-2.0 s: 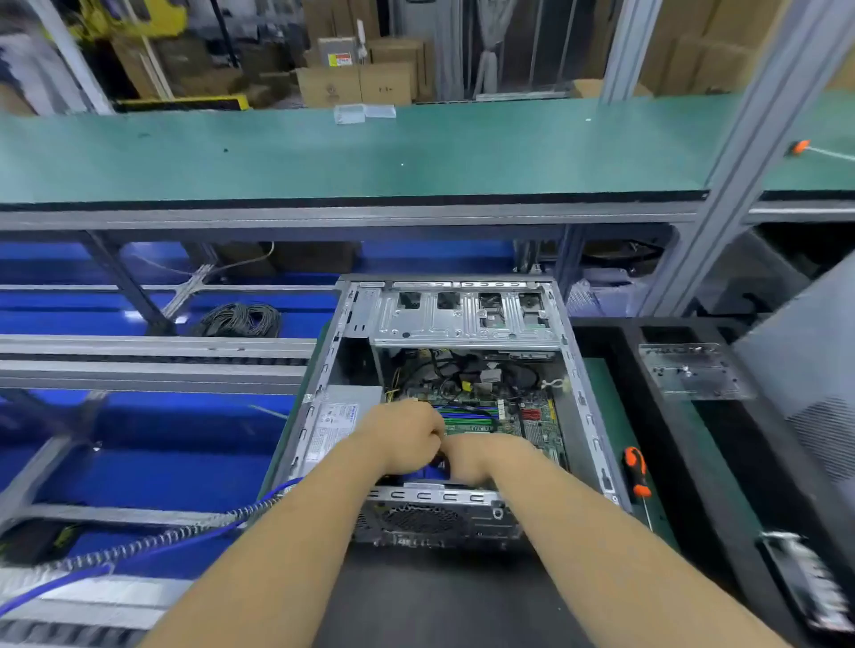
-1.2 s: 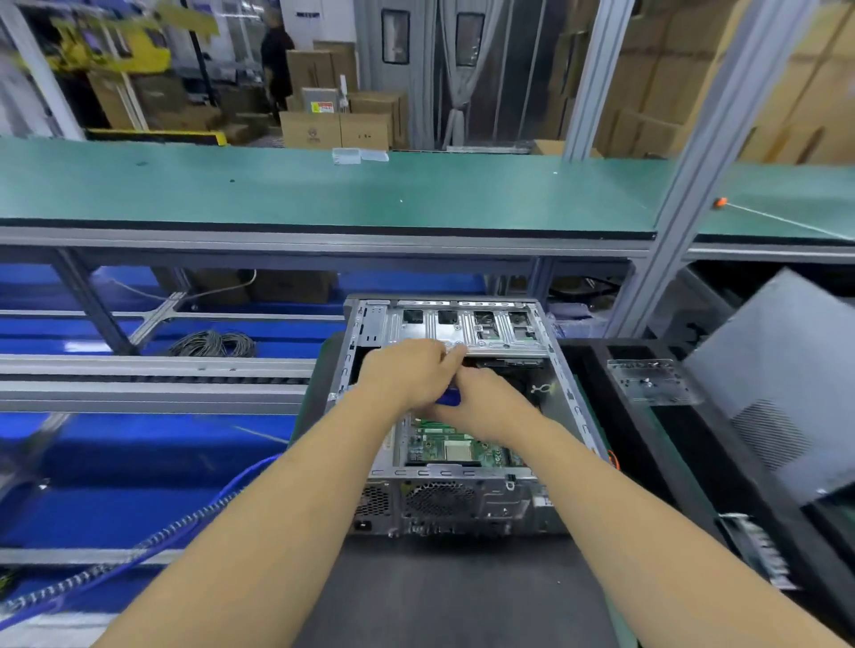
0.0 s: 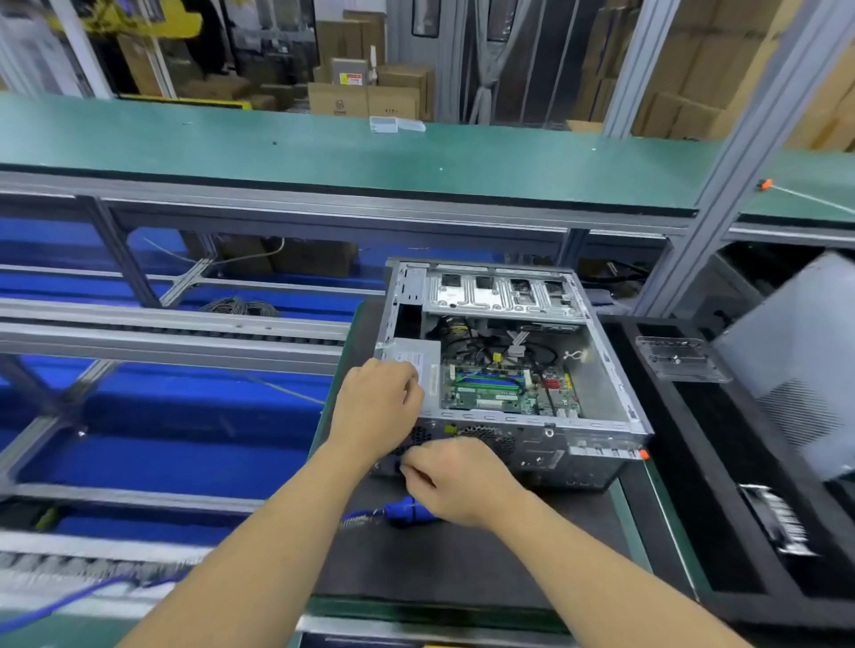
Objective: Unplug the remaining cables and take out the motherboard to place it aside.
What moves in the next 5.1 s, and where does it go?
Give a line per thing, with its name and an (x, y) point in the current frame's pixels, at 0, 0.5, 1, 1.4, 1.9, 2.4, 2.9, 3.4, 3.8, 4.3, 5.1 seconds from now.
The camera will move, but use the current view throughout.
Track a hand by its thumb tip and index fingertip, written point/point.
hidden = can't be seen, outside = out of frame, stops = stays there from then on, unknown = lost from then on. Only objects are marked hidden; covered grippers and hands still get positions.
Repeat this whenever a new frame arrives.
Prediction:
black cable with white tag: hidden hidden (465, 431) (470, 420) (471, 422) (455, 404) (456, 416) (469, 419) stops
left hand: (410, 382)/(407, 393) (453, 334)/(453, 338) (464, 350)/(459, 357) (460, 354)/(456, 363) (459, 353)/(455, 362) (457, 353)/(453, 362) (457, 353)/(452, 366) (456, 350)/(451, 364) (454, 347)/(450, 363) (437, 333)/(436, 349) (439, 336)/(437, 352)
right hand: (408, 466)/(420, 475) (492, 391)/(495, 401) (470, 440)/(464, 426) (482, 409)/(468, 404) (474, 399)/(469, 378) (467, 402)/(468, 403) (462, 420)/(480, 429) (545, 403)/(548, 401) (556, 419)/(563, 420) (564, 422)/(567, 422) (562, 406)/(557, 407)

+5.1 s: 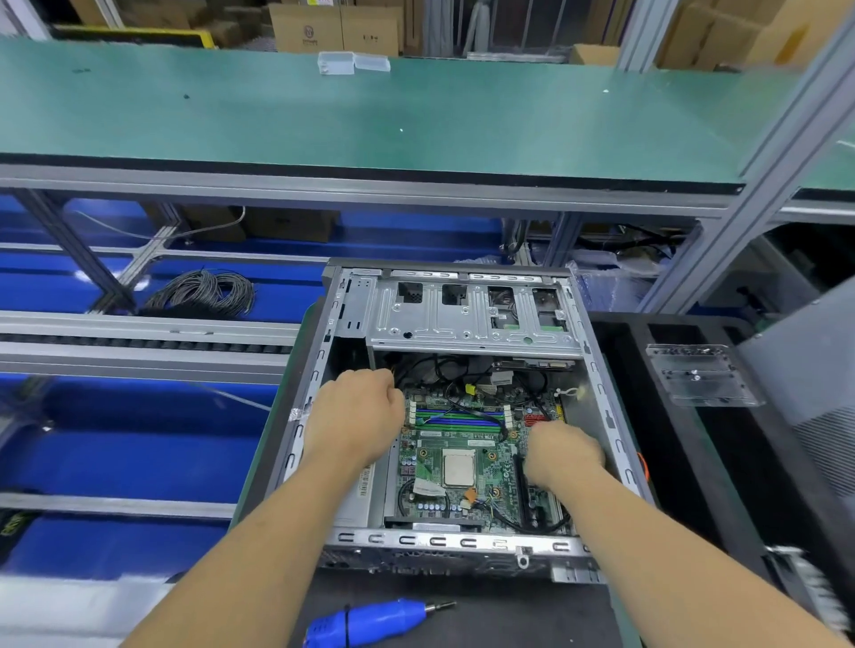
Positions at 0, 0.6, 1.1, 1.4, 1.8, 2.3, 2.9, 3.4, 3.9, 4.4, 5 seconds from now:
left hand: (383, 386)/(380, 410) (388, 385)/(383, 409) (407, 406)/(413, 407) (434, 423)/(425, 418) (453, 495)/(440, 484) (461, 491)/(453, 452) (447, 487)/(452, 453) (452, 484)/(447, 459) (448, 489)/(443, 460) (456, 494)/(454, 459) (456, 489)/(453, 464)
right hand: (549, 462)/(543, 465) (530, 481)/(530, 489) (558, 456)/(545, 453) (484, 472)/(495, 472) (476, 496)/(486, 485) (480, 455)/(489, 461) (480, 446)/(474, 434) (484, 451)/(475, 441) (481, 446)/(487, 449) (484, 449)/(496, 452) (484, 451)/(496, 450)

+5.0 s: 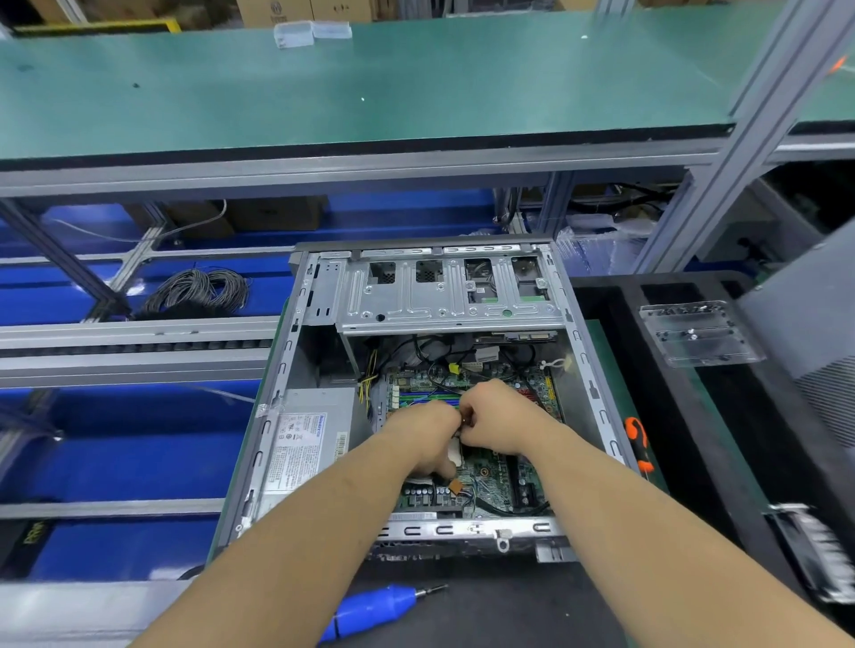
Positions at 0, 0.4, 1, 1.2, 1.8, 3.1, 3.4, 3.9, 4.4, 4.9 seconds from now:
left hand: (444, 471)/(439, 446) (443, 452)/(431, 438) (377, 372)/(365, 387) (375, 373)/(363, 388) (376, 372)/(365, 386) (376, 370)/(366, 386) (375, 371)/(365, 387) (374, 372)/(364, 388) (374, 372)/(367, 385) (376, 371)/(371, 379)
right hand: (470, 431)/(482, 428) (467, 427)/(479, 427) (443, 450)/(458, 451) (444, 456)/(449, 447) (450, 465)/(442, 447) (445, 431)/(449, 451) (444, 463)/(461, 449) (453, 470)/(453, 443) (451, 470)/(448, 438) (449, 468)/(448, 437)

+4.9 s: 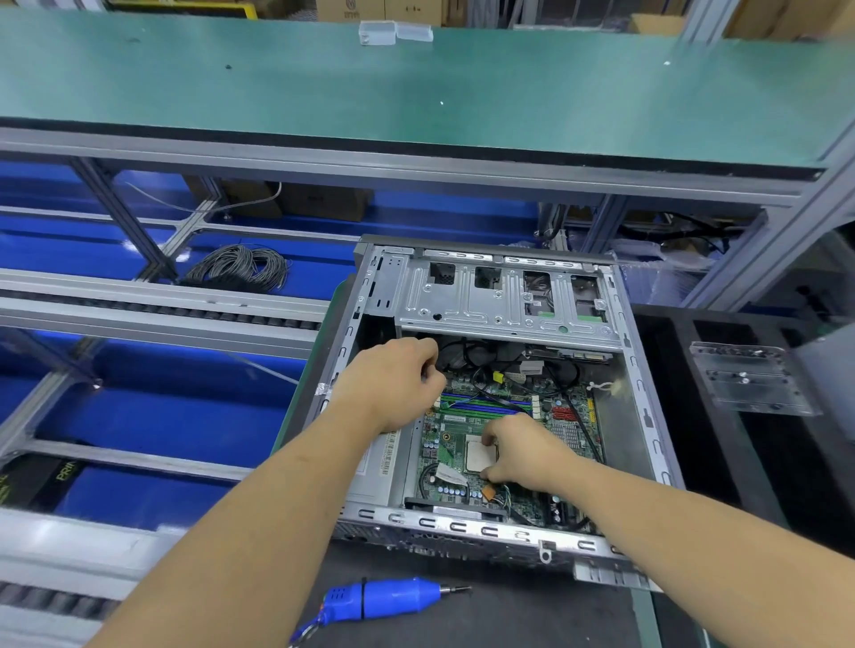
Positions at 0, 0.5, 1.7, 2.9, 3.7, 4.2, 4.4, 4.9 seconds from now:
left hand: (430, 368)/(424, 375) (432, 367)/(425, 376) (430, 368)/(425, 377) (430, 368)/(424, 374) (426, 384)/(427, 386) (442, 432)/(452, 403) (453, 430)/(451, 406) (442, 416)/(441, 404)
right hand: (482, 474)/(483, 443) (478, 448)/(465, 431) (482, 466)/(478, 453) (465, 471)/(474, 449) (476, 467)/(462, 444) (473, 483)/(465, 445) (471, 477)/(469, 449) (468, 469)/(467, 441)

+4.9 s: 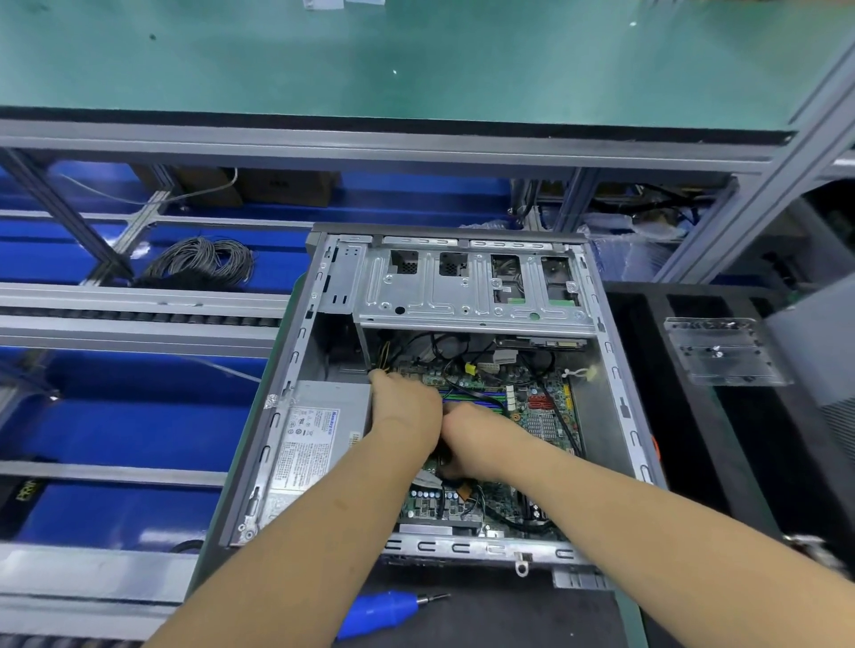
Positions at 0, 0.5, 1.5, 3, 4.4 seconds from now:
left hand: (413, 414)/(411, 401) (412, 413)/(411, 397) (412, 410)/(414, 399) (454, 471)/(444, 446) (450, 471)/(444, 445)
right hand: (443, 467)/(441, 438) (453, 477)/(460, 457) (444, 470)/(450, 450) (471, 419)/(484, 434) (472, 410)/(483, 427)

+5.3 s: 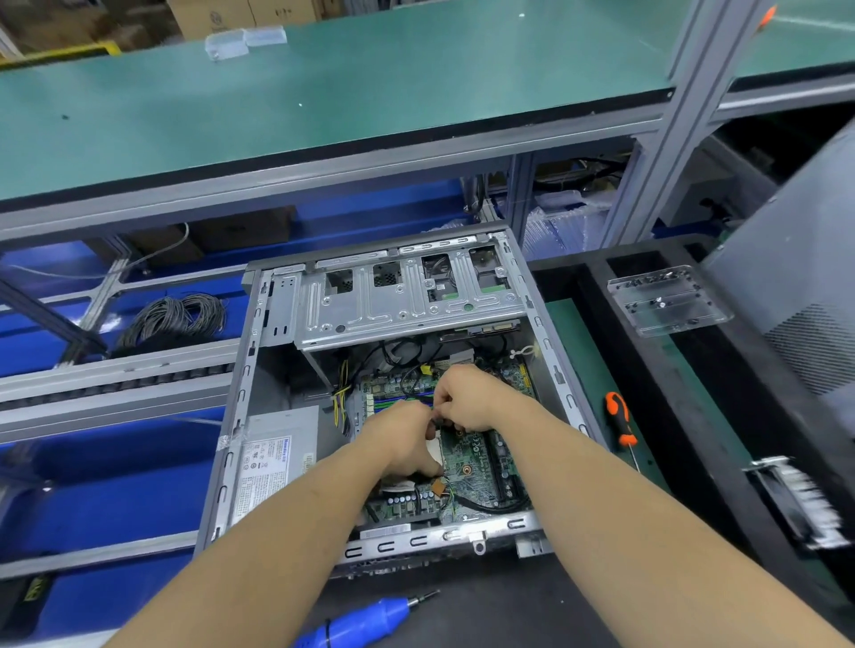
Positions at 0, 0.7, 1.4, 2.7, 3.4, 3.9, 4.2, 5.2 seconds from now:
square CPU chip: (433, 452) (434, 451) (392, 372) (560, 376) hidden hidden hidden hidden
left hand: (441, 469)/(424, 443) (432, 468)/(419, 447) (392, 374)/(392, 355) (353, 391)/(351, 382) (330, 394)/(349, 394) (363, 381)/(360, 394) (354, 393)/(352, 403) (368, 396)/(363, 414)
right hand: (443, 405)/(446, 423) (437, 412)/(448, 424) (439, 361)/(412, 366) (571, 395)/(562, 367) (439, 357)/(444, 371) (471, 380)/(482, 394) (475, 377)/(480, 390) (487, 380)/(479, 387)

